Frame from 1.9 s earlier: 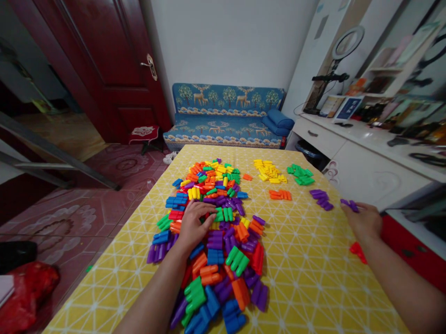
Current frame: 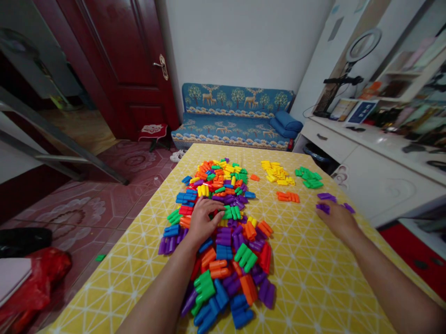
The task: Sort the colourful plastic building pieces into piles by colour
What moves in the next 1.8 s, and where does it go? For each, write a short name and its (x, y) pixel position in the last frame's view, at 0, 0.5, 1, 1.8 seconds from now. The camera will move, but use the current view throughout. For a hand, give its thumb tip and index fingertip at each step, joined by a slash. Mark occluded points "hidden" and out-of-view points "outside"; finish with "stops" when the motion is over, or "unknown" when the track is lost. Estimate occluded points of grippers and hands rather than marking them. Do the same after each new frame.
purple building piece: (323, 208) (338, 216) (356, 227) (356, 227)
left hand: (224, 211)/(226, 211) (225, 211)/(226, 211) (224, 211)/(226, 211) (226, 197)/(229, 198)

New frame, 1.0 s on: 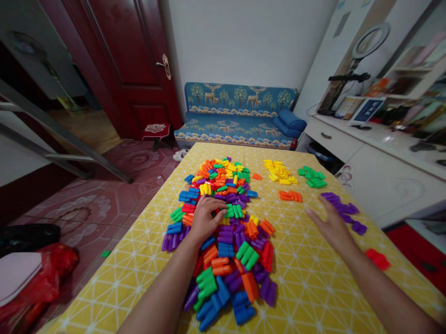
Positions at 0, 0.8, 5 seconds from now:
left hand: (226, 210)/(228, 210) (228, 196)/(231, 196) (199, 171)/(205, 165)
right hand: (307, 209)/(314, 198) (264, 203)/(258, 203) unknown

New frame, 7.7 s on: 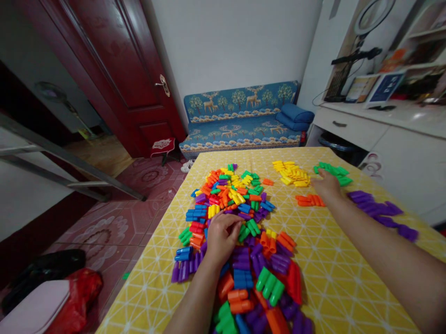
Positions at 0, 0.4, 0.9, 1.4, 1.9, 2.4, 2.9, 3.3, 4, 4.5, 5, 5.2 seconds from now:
small orange building piece: (268, 182) (268, 182) (268, 182) (268, 182) (268, 182) (268, 182) (268, 182) (268, 182) (260, 193) stops
small purple building piece: (235, 167) (235, 167) (235, 167) (235, 167) (235, 167) (236, 167) (245, 172) (245, 172) (245, 172) (245, 172) (246, 172) (249, 178)
left hand: (239, 223)/(245, 222) (241, 224)/(248, 222) (255, 195)/(256, 185) (261, 183)/(261, 171) (263, 204)/(260, 203) (239, 176)/(236, 165) (246, 187)/(248, 186) (269, 188)/(272, 184) (238, 173)/(233, 169) (239, 180)/(236, 181) (247, 179)/(251, 171) (245, 183)/(252, 182)

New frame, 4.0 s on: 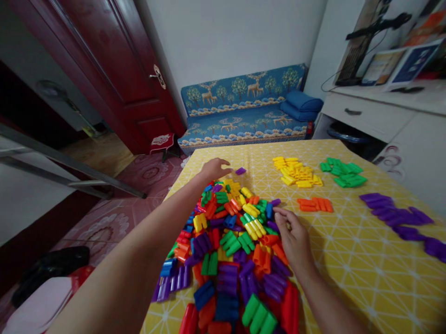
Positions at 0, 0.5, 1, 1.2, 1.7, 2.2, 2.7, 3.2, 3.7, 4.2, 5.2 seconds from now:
heap of mixed-colour building pieces: (227, 255) (228, 257) (230, 256) (230, 256) (226, 276) (225, 284) stops
yellow building piece: hidden hidden hidden hidden (257, 216) (257, 216) (257, 216) (257, 216) (263, 226) (259, 229) (326, 186)
left hand: (232, 173)/(228, 167) (232, 181)/(231, 181) (243, 179)/(248, 170) (241, 183)/(249, 182) (232, 241)/(247, 228) (235, 251)/(242, 240) (235, 251)/(240, 241) (234, 251)/(240, 241) (234, 250)/(231, 223) (228, 243)/(226, 243) (224, 241)/(226, 227)
right hand: (277, 214)/(274, 210) (277, 214)/(274, 210) (277, 214)/(274, 211) (280, 213)/(277, 209) (266, 219)/(265, 206) (263, 226)/(262, 209) (254, 239)/(253, 220) (257, 237)/(249, 217) (264, 236)/(256, 221) (264, 237)/(262, 220) (330, 189)/(334, 183)

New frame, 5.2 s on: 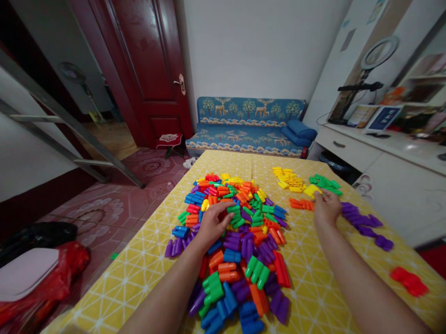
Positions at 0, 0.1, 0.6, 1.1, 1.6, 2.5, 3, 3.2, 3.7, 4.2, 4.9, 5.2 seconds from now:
orange building piece: (272, 225) (272, 225) (272, 225) (272, 225) (273, 226) (279, 223) (278, 224) (279, 224) (277, 223) (307, 224) stops
right hand: (314, 192)/(318, 190) (317, 188)/(320, 187) (297, 199)/(301, 195) (294, 210)/(294, 203) (273, 227)/(272, 222) (279, 224)/(287, 216) (279, 228)/(283, 221) (279, 228)/(281, 219) (277, 229)/(275, 222) (310, 225)/(312, 226) (294, 219)/(299, 207) (296, 221)/(292, 213)

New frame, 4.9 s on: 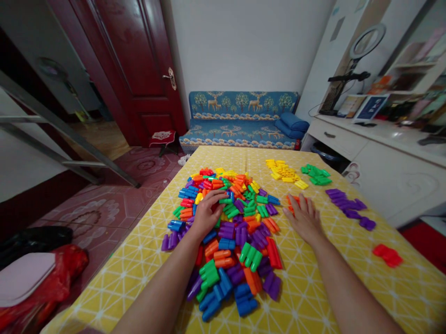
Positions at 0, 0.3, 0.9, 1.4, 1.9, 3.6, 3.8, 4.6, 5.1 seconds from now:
orange building piece: (271, 225) (271, 225) (277, 226) (278, 224) (304, 207) (309, 213) stops
green building piece: hidden hidden hidden hidden hidden hidden (314, 191) (313, 185) (312, 181)
right hand: (286, 207)/(291, 196) (287, 208)/(284, 202) (278, 219)/(274, 219) (277, 231)/(273, 221) (301, 211)/(305, 204) unknown

